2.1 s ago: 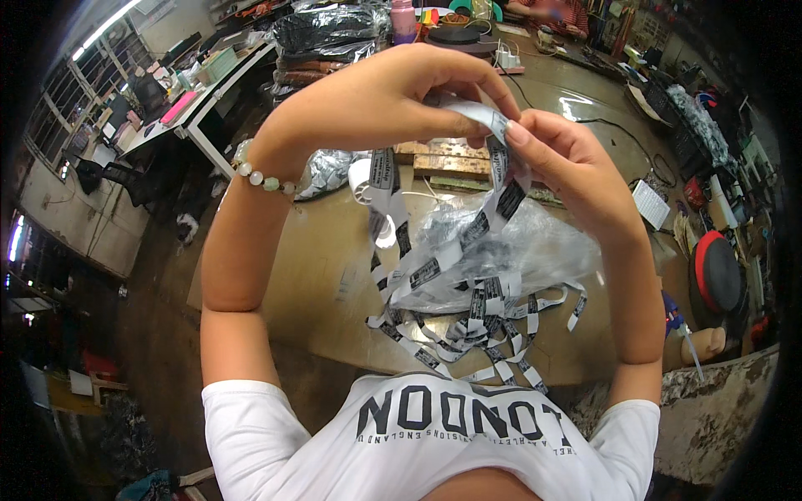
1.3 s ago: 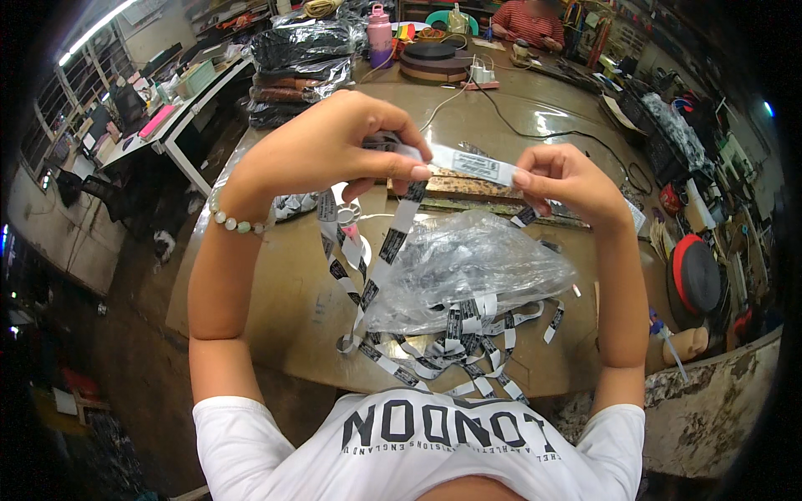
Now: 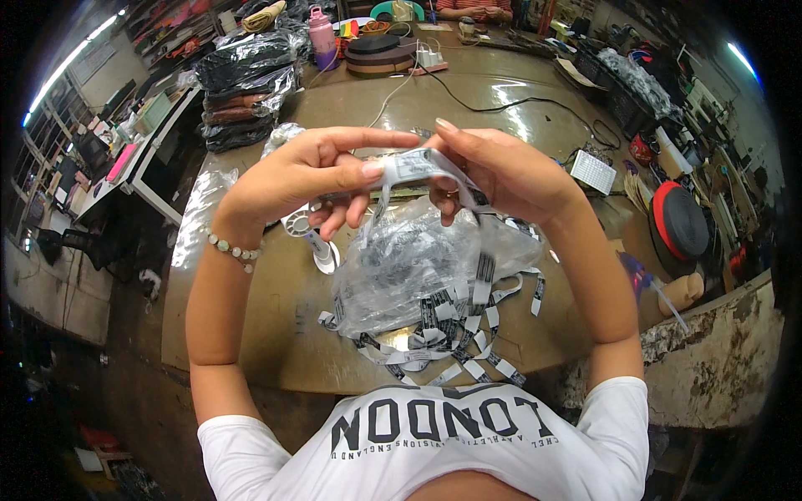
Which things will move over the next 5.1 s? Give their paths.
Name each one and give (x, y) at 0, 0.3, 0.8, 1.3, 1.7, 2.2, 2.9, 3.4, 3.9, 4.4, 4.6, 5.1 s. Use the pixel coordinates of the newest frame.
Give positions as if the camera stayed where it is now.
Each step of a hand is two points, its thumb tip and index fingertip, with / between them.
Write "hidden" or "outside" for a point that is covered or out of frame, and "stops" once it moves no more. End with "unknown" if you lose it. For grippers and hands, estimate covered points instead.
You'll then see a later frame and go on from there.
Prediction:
long printed label ribbon: (414, 165) (429, 175) (452, 189) (464, 234) (454, 218) (491, 210) (588, 254) (465, 177) (440, 198) (441, 190) (439, 186) (429, 194)
left hand: (382, 168)/(401, 161) (397, 172)/(386, 195) (356, 156)/(341, 180) (406, 208)/(387, 219) (478, 230)/(443, 232) (488, 208)/(448, 220) (480, 265)/(483, 278) (303, 160)/(301, 180) (406, 169)/(393, 178) (218, 185)/(216, 196) (191, 194)/(190, 203) (188, 241)/(188, 247)
right hand: (437, 134)/(423, 168) (456, 147)/(441, 196) (563, 202)/(543, 221) (604, 255)/(607, 263) (476, 234)/(465, 230) (503, 231)/(494, 227) (673, 218)/(662, 203) (599, 222)/(589, 200) (418, 171)/(397, 187) (591, 213)/(584, 218) (606, 208)/(602, 211) (598, 185)/(590, 184)

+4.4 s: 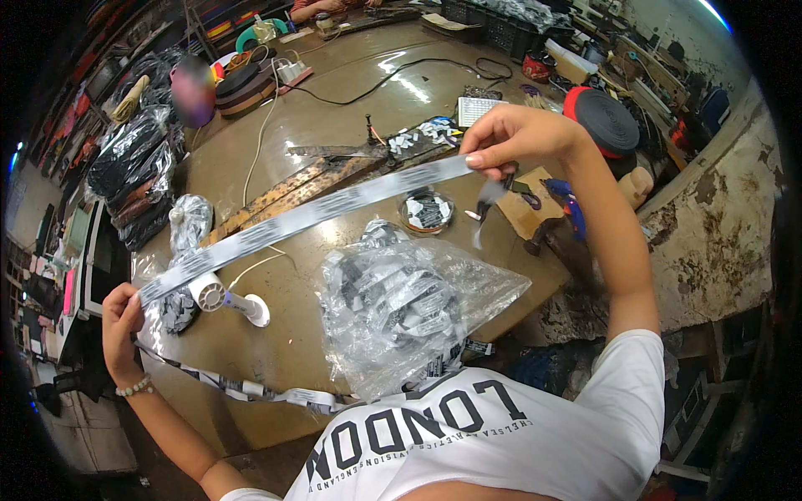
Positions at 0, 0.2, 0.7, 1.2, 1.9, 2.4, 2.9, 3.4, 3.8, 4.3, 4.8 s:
long printed label ribbon: (301, 218) (301, 213) (306, 219) (306, 248) (381, 141) (329, 168) (313, 192) (312, 193) (313, 188) (335, 198) (335, 213)
left hand: (134, 296)/(138, 305) (122, 310)/(126, 318) (143, 349)/(146, 354) (171, 361)/(171, 355) (378, 139)/(378, 151) (354, 129)/(357, 132) (340, 138)/(347, 139) (357, 130)/(354, 139) (355, 129)/(350, 139) (367, 126)/(364, 132) (364, 140)/(365, 146)
right hand: (472, 166)/(470, 173) (493, 150)/(492, 155) (478, 129)/(472, 131) (461, 151)/(461, 150) (393, 135)/(402, 136) (384, 110)/(390, 115) (380, 116)/(381, 119) (381, 121)/(385, 124) (385, 117)/(385, 118) (384, 122)/(385, 124) (387, 131)/(386, 136)

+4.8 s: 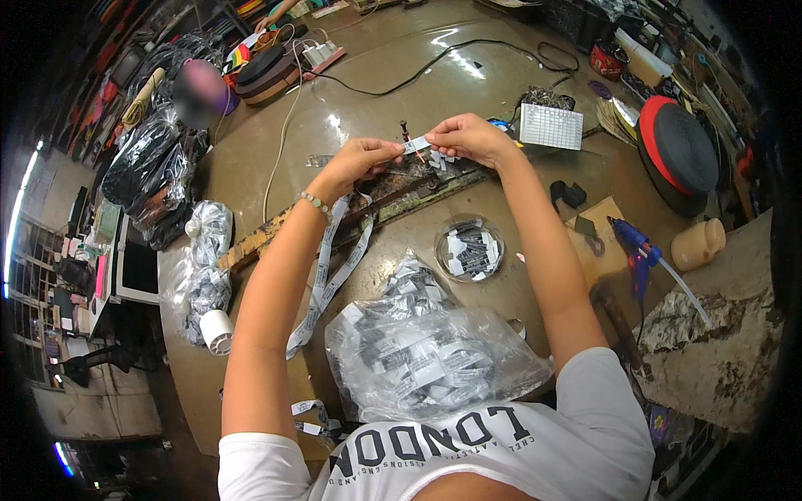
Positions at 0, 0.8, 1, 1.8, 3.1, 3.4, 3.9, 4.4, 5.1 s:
long printed label ribbon: (363, 238) (365, 252) (363, 251) (362, 252) (412, 150) (401, 149) (413, 149) (408, 151) (406, 150)
right hand: (429, 139)/(428, 144) (422, 144)/(426, 150) (424, 146)/(427, 151) (460, 172)/(439, 125) (442, 134)/(447, 140) (452, 118)/(454, 124) (420, 138)/(421, 143) (430, 145)/(433, 144) (441, 133)/(446, 141)

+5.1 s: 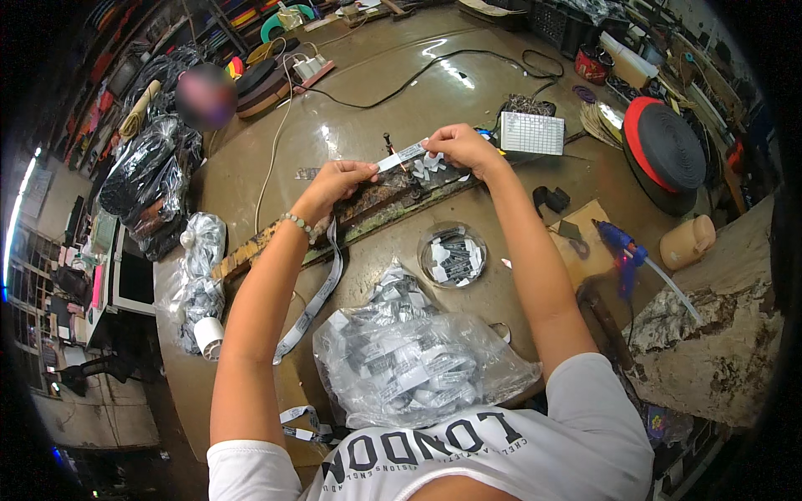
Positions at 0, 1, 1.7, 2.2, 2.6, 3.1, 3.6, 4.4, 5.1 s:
long printed label ribbon: (391, 162) (336, 251) (339, 239) (333, 243) (395, 159) (396, 166) (397, 160) (396, 160) (387, 158)
bunch of cut labels: hidden (425, 143) (426, 144) (442, 129) (450, 131) (447, 144) (432, 140) (428, 141) (439, 137)
left hand: (374, 168)/(376, 174) (377, 170)/(377, 172) (386, 165)/(389, 169) (383, 157)/(387, 161) (380, 168)/(382, 175) (382, 172)/(383, 178) (384, 165)/(388, 169) (384, 164)/(389, 168) (377, 162)/(382, 166)
right hand: (424, 144)/(430, 151) (436, 135)/(437, 142) (403, 151)/(407, 155) (415, 138)/(424, 140) (425, 141)/(435, 145) (427, 156)/(436, 159) (409, 146)/(417, 153) (405, 151)/(408, 154) (413, 145)/(423, 147)

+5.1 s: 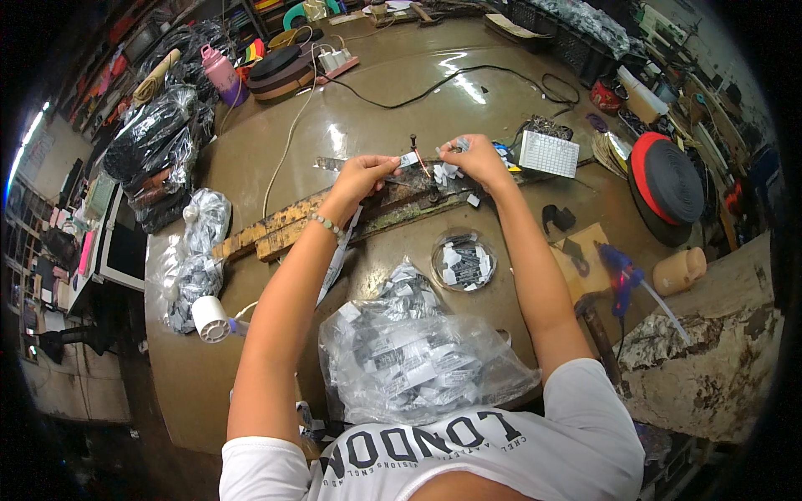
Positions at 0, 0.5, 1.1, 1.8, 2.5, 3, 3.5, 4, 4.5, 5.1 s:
right hand: (435, 150)/(442, 153) (444, 142)/(449, 146) (447, 145)/(455, 152) (447, 155)/(455, 159) (425, 153)/(426, 158) (433, 156)/(437, 157) (444, 142)/(450, 148) (446, 153)/(452, 156) (435, 144)/(433, 147) (432, 163)/(433, 163)

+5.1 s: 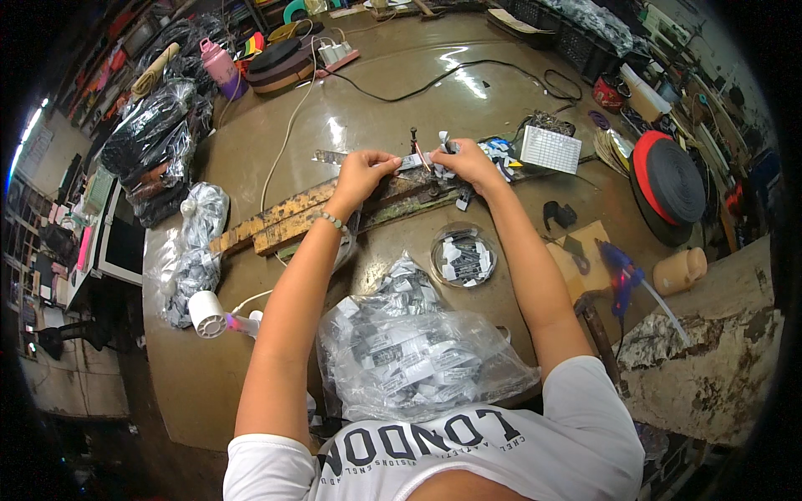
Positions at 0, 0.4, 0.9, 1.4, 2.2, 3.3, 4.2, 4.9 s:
long printed label ribbon: (409, 162) (416, 143) (407, 157) (403, 156) (409, 161) (411, 155) stops
bunch of cut labels: (446, 143) (444, 130) (467, 132) (466, 131) (442, 141) (467, 129) (446, 136) (464, 128)
left hand: (398, 161)/(395, 164) (410, 141)/(410, 144) (389, 162)/(390, 166) (389, 159)/(390, 160) (397, 163)/(397, 165) (394, 160)/(393, 163) (399, 156)/(402, 158) (397, 155)/(397, 158)
right hand: (432, 157)/(433, 157) (423, 143)/(425, 144) (447, 142)/(454, 147) (452, 133)/(454, 137) (427, 154)/(430, 157) (445, 140)/(453, 145) (425, 146)/(427, 153) (438, 138)/(442, 142)

